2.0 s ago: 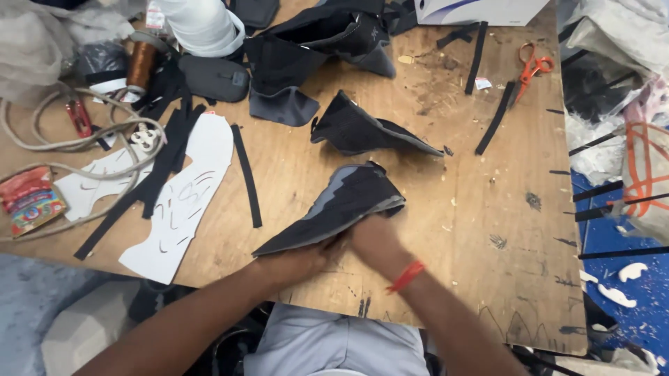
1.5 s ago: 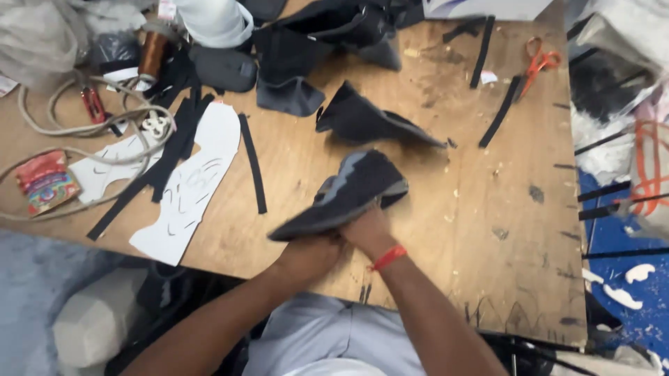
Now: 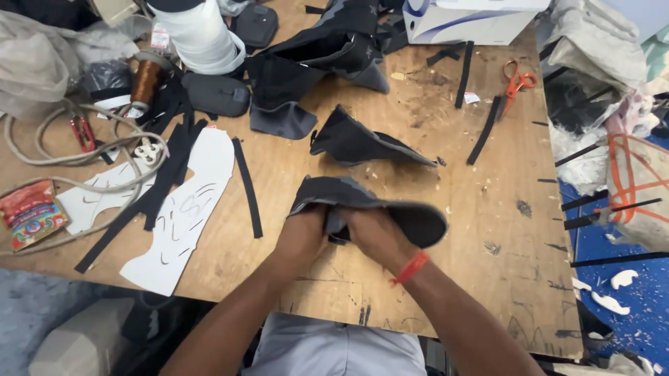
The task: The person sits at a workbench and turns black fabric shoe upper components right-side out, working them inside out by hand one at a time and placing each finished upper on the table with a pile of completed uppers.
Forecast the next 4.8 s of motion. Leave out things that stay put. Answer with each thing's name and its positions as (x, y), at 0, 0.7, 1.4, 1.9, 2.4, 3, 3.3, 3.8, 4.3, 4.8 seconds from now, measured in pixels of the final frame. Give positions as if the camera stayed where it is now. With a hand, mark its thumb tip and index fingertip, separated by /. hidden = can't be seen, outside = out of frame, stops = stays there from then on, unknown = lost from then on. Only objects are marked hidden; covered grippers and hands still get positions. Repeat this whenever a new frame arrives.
black and grey shoe upper: (361, 204) (374, 211) (368, 203) (369, 202) (370, 205) (370, 209) (369, 209) (366, 204) (362, 196) (378, 255)
left hand: (326, 222)/(329, 203) (344, 231)/(348, 213) (334, 235)/(339, 216) (340, 224)/(346, 211) (341, 238)/(346, 219) (352, 261)/(350, 215) (373, 276)/(360, 219) (370, 292)/(360, 249) (388, 272)/(372, 215) (318, 301)/(314, 256)
right hand: (352, 218)/(341, 205) (355, 211)/(350, 193) (360, 202)/(352, 184) (362, 194)/(354, 179) (372, 216)/(362, 195) (382, 245)/(362, 227) (379, 257)/(361, 245) (343, 237)/(333, 222) (292, 242)/(315, 216) (375, 305)/(368, 266)

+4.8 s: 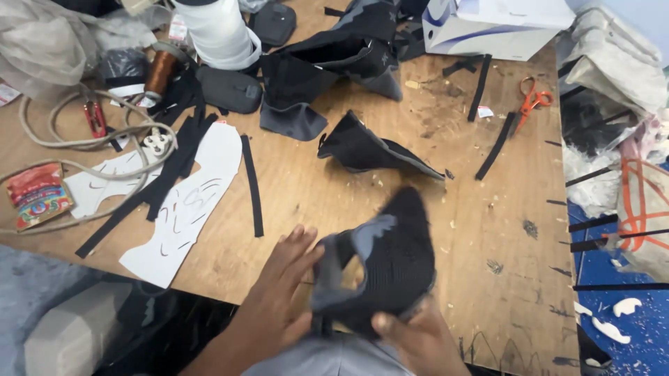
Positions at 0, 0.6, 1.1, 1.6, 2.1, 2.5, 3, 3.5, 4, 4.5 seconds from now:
black and grey shoe upper: (369, 149) (369, 149) (369, 149) (369, 149) (369, 149) (369, 149) (395, 179) (570, 94) (509, 87) (509, 87)
black shoe upper with grey lining flap: (298, 86) (298, 86) (298, 86) (298, 86) (298, 86) (298, 86) (298, 86) (298, 86) (298, 86) (327, 76)
left hand: (317, 308)/(317, 262) (175, 335)/(171, 315) (294, 181)/(294, 193) (290, 180)/(289, 193) (295, 180)/(293, 194) (298, 178)/(298, 192) (303, 180)/(301, 192) (306, 180)/(304, 192) (315, 161)/(313, 157) (314, 116)/(316, 76)
right hand: (375, 317)/(370, 276) (323, 299)/(316, 294) (247, 338)/(245, 329) (248, 356)/(246, 351) (258, 332)/(252, 324) (386, 202)/(359, 219) (399, 204)/(389, 205) (528, 136)/(517, 131) (387, 274)/(401, 249) (387, 274)/(399, 252)

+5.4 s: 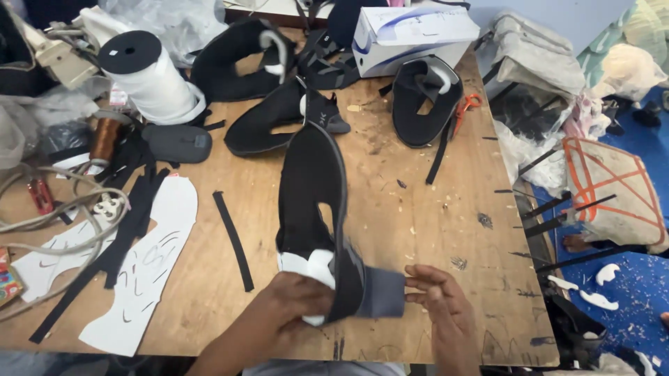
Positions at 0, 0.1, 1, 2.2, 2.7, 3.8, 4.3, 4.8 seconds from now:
black shoe upper with grey lining flap: (319, 235) (321, 249) (297, 272) (262, 242) (314, 255) (342, 214) (341, 223) (346, 222)
left hand: (305, 325)/(330, 303) (297, 342)/(331, 320) (266, 298)/(282, 264) (304, 281)/(307, 267) (312, 299)/(319, 263) (318, 247)/(321, 232) (313, 261)/(319, 235) (317, 262)/(320, 235)
right hand: (430, 284)/(415, 267) (401, 296)/(396, 276) (389, 330)/(392, 318) (369, 342)/(367, 325) (370, 268)/(371, 251) (342, 235)/(339, 225) (348, 239)/(341, 231) (345, 243)/(346, 232)

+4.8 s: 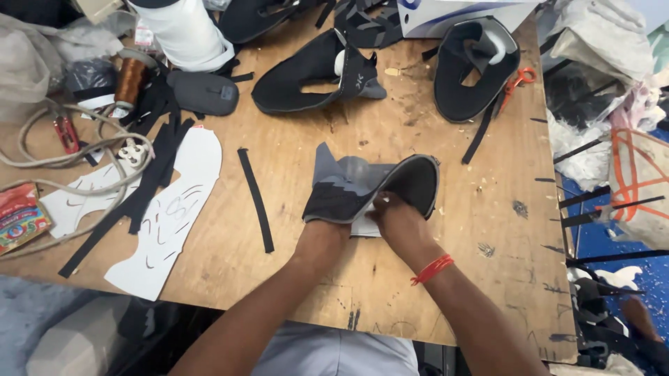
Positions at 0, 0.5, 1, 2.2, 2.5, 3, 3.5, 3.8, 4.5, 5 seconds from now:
black shoe upper with grey lining flap: (371, 190) (358, 184) (367, 165) (362, 202) (370, 207) (344, 181) (337, 194) (343, 201) (334, 209) (344, 220)
left hand: (341, 228)/(347, 202) (358, 223)/(355, 195) (355, 218)/(351, 193) (346, 232)/(349, 211) (355, 227)/(362, 217) (324, 210)/(333, 202) (334, 221)/(329, 187) (340, 198)/(334, 171) (322, 235)/(329, 217) (334, 242)/(343, 218)
right hand: (372, 213)/(374, 202) (362, 207)/(366, 195) (351, 176)/(357, 167) (353, 220)/(352, 215) (355, 229)/(351, 216) (349, 227)/(348, 195) (357, 228)/(346, 202) (358, 227)/(350, 208) (353, 242)/(342, 220) (354, 241)/(348, 202)

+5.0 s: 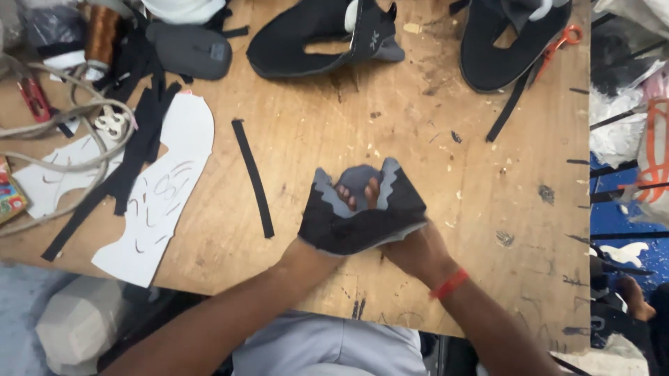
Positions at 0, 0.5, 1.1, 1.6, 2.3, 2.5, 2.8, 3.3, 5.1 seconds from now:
black shoe upper with grey lining flap: (361, 211) (366, 196) (375, 190) (295, 191) (307, 197) (314, 198) (315, 193) (320, 185) (319, 185)
left hand: (348, 233)/(360, 208) (334, 251)/(336, 247) (346, 230)/(358, 210) (306, 195)/(313, 180) (324, 212)/(327, 185) (334, 207)/(330, 184) (337, 189)/(340, 173) (347, 184)/(347, 165) unknown
right hand: (370, 234)/(366, 192) (367, 216)/(360, 196) (361, 209)/(357, 182) (339, 206)/(337, 193) (347, 214)/(339, 193) (362, 208)/(355, 193) (364, 206)/(358, 191) (354, 203)/(355, 198) (330, 232)/(335, 212)

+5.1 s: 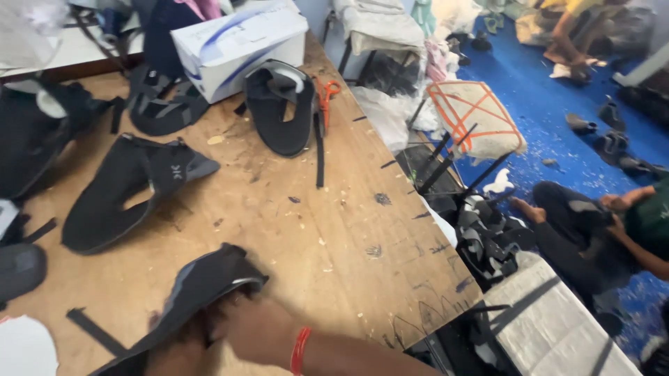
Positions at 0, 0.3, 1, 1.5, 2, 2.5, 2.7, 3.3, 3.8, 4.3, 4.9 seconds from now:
black shoe upper with grey lining flap: (188, 308) (193, 316) (180, 338) (214, 301) (237, 287) (241, 279) (236, 281) (231, 291) stops
right hand: (221, 343)/(222, 320) (228, 332)/(235, 325) (191, 316)/(173, 287) outside/(226, 367) (241, 294)/(214, 287) (235, 280)/(220, 266) (232, 276)/(217, 262) (246, 301)/(222, 289) (258, 320)/(243, 317) (232, 322)/(215, 315) (226, 355)/(201, 341)

